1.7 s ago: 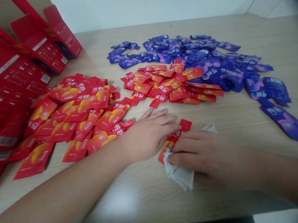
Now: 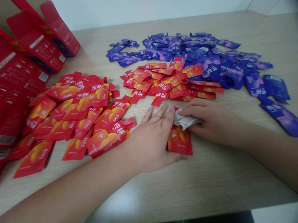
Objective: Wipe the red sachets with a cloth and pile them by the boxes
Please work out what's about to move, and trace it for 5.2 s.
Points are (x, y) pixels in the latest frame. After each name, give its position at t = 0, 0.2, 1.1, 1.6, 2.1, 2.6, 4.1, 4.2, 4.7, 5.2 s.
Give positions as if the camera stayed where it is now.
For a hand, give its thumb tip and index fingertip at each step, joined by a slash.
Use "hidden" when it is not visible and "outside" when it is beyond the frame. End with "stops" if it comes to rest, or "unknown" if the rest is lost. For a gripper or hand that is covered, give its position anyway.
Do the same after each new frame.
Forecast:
white cloth: (186, 121) (181, 155) (188, 107) (202, 94) (197, 98) (193, 106) (181, 130) (180, 148) (180, 156) (179, 129)
red sachet: (180, 138) (178, 125) (180, 133) (177, 113) (182, 131) (174, 132) (174, 135) (172, 130) (178, 119) (179, 139)
left hand: (184, 156)/(175, 110) (181, 154)/(175, 112) (179, 149)/(180, 118) (164, 130)/(180, 117) (185, 160)/(191, 137) (167, 129)/(175, 118) (175, 148)/(174, 113) (174, 151)/(174, 114) (179, 155)/(178, 116) (178, 150)/(174, 108)
right hand: (186, 127)/(176, 122) (182, 152)/(172, 153) (188, 109)/(182, 104) (196, 97)/(195, 92) (193, 102)/(193, 94) (192, 113)/(188, 101) (183, 136)/(175, 134) (184, 148)/(176, 149) (181, 156)/(173, 157) (183, 129)/(171, 124)

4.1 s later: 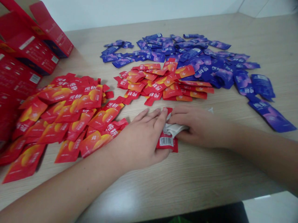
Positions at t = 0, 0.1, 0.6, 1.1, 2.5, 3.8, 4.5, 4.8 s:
white cloth: (175, 129) (173, 147) (173, 155) (173, 128) (176, 114) (178, 112) (179, 122) (183, 118)
red sachet: (168, 135) (166, 130) (171, 118) (171, 139) (173, 130) (167, 126) (172, 141) (172, 139)
left hand: (169, 147)/(167, 113) (168, 150)/(168, 114) (173, 154)/(171, 116) (171, 149)/(167, 108) (169, 142)/(164, 144) (171, 157)/(159, 147) (170, 160)/(171, 114) (172, 156)/(170, 114)
right hand: (176, 135)/(169, 134) (177, 147)/(169, 148) (174, 155)/(166, 156) (177, 129)/(165, 124) (178, 117)/(176, 115) (177, 115)/(176, 114) (182, 125)/(168, 118) (183, 124)/(176, 119)

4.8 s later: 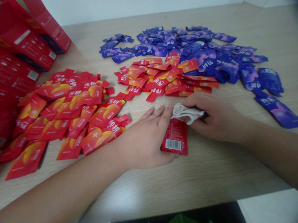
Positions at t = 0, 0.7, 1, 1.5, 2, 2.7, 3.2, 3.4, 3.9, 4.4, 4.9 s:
white cloth: (186, 113) (178, 126) (181, 113) (176, 129) (181, 130) (179, 104) (181, 102) (180, 103) (180, 103) (180, 104) (179, 105)
red sachet: (176, 135) (176, 135) (175, 131) (170, 127) (170, 126) (172, 123) (139, 103) (65, 67) (42, 83) stops
red sachet: (107, 112) (107, 112) (107, 112) (107, 112) (107, 112) (107, 112) (107, 112) (107, 112) (116, 103) (95, 87) (92, 88)
red sachet: (102, 137) (102, 137) (102, 137) (102, 137) (102, 137) (102, 137) (102, 137) (102, 137) (102, 137) (102, 137) (114, 130)
left hand: (175, 152)/(173, 110) (175, 146)/(171, 107) (171, 144)/(170, 107) (170, 143)/(168, 105) (169, 143)/(165, 106) (176, 149)/(173, 128) (136, 104)/(135, 107) (63, 67)/(71, 82) (123, 107)/(117, 107) (104, 102)/(109, 97) (111, 143)/(119, 124)
right hand: (186, 120)/(179, 115) (182, 128)/(173, 125) (181, 117)/(175, 113) (179, 130)/(170, 126) (182, 133)/(175, 130) (179, 106)/(174, 103) (179, 105)/(177, 103) (179, 105)/(176, 102) (179, 105)/(176, 103) (180, 106)/(176, 105) (177, 107)/(173, 103)

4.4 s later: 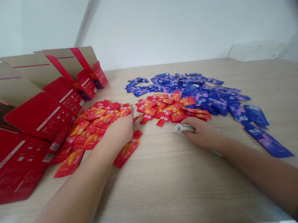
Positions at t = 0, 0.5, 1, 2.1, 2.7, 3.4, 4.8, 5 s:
red sachet: (127, 151) (134, 145) (100, 118) hidden hidden hidden hidden hidden
red sachet: hidden hidden hidden hidden (142, 142) (138, 137) (102, 113) (98, 114)
red sachet: hidden hidden hidden hidden (144, 112) (170, 153) stops
left hand: (128, 124)/(130, 120) (128, 157)/(134, 142) (106, 129)/(103, 114) (155, 117)/(154, 111) (140, 113)/(144, 109) (160, 156)/(163, 139) (119, 123)/(113, 112) (157, 161)/(158, 139)

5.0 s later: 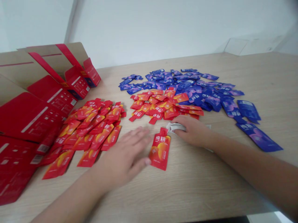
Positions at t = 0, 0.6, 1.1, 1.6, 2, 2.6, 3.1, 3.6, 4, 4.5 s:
white cloth: (176, 128) (174, 141) (168, 151) (173, 136) (171, 157) (173, 132) (171, 145) (175, 126) (170, 149) (174, 126)
red sachet: (160, 151) (168, 151) (165, 153) (169, 149) (168, 141) (170, 144) (169, 140) (169, 142) (168, 139) (169, 143)
left hand: (147, 160)/(149, 137) (170, 169)/(174, 129) (168, 168)/(171, 124) (168, 161)/(169, 123) (168, 162)/(170, 124) (171, 152)/(168, 125) (170, 155)/(164, 123) (171, 156)/(163, 122) (169, 156)/(164, 124) (171, 156)/(164, 123)
right hand: (174, 130)/(171, 127) (178, 144)/(169, 138) (175, 152)/(164, 152) (176, 138)/(165, 131) (177, 157)/(167, 159) (176, 134)/(169, 130) (178, 146)/(167, 145) (177, 128)/(170, 124) (175, 151)/(165, 150) (176, 129)/(170, 125)

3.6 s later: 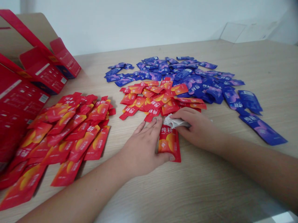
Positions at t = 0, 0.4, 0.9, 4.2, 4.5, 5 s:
white cloth: (176, 123) (171, 152) (173, 123) (174, 124) (177, 124) (172, 141)
red sachet: (169, 142) (167, 138) (169, 142) (170, 138) (172, 146) (169, 150)
left hand: (172, 158)/(161, 119) (169, 158)/(161, 121) (173, 158)/(162, 120) (192, 176)/(175, 158) (178, 175)/(169, 125) (176, 170)/(167, 116)
right hand: (178, 126)/(170, 121) (177, 153)/(166, 153) (176, 126)/(169, 122) (173, 129)/(169, 122) (177, 128)/(171, 122) (177, 143)/(166, 141)

